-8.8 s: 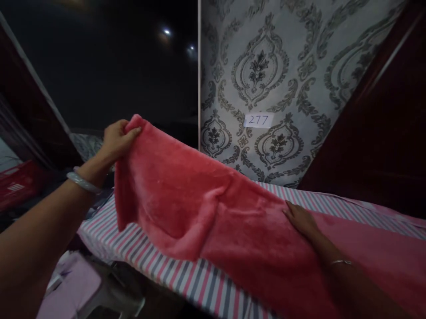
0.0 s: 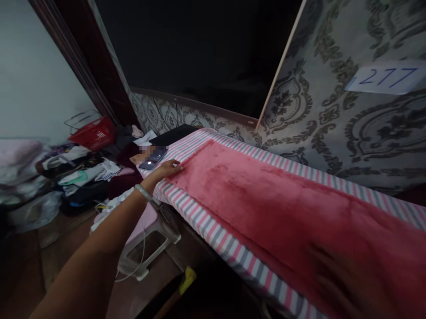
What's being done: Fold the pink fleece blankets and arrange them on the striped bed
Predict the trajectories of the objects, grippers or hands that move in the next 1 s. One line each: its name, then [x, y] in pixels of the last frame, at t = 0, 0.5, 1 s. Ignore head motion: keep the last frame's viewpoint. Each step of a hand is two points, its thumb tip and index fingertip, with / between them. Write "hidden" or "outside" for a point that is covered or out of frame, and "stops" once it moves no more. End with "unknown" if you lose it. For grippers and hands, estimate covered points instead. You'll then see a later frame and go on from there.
pink fleece blanket: [339, 239] [347, 247] [357, 251]

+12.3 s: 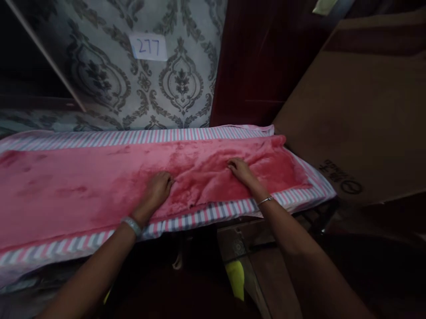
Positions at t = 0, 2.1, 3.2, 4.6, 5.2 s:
pink fleece blanket: [156, 179] [150, 173] [158, 166] [168, 161] [167, 160]
right hand: [230, 164]/[226, 163] [312, 185]/[316, 184] [282, 157]/[279, 154] [320, 144]/[319, 145] [318, 165]/[318, 166]

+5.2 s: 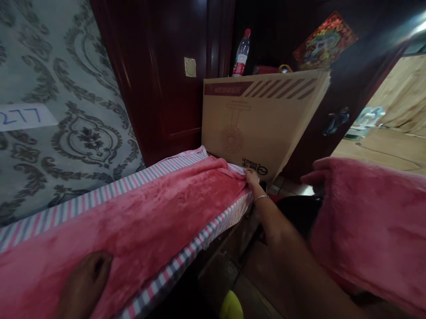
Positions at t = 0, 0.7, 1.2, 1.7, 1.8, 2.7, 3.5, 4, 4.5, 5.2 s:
pink fleece blanket: [93, 241] [92, 241] [88, 249] [78, 278] [82, 274] [81, 277] [76, 280] [76, 280] [77, 284] [91, 280]
left hand: [110, 257]/[110, 260] [111, 256]/[110, 260] [112, 256]/[111, 260] [114, 257]/[111, 256] [113, 258]/[113, 262] [113, 268]/[117, 259] [119, 301]/[131, 288] [117, 301]/[129, 290] [118, 293]/[131, 278] [117, 232]/[126, 224]

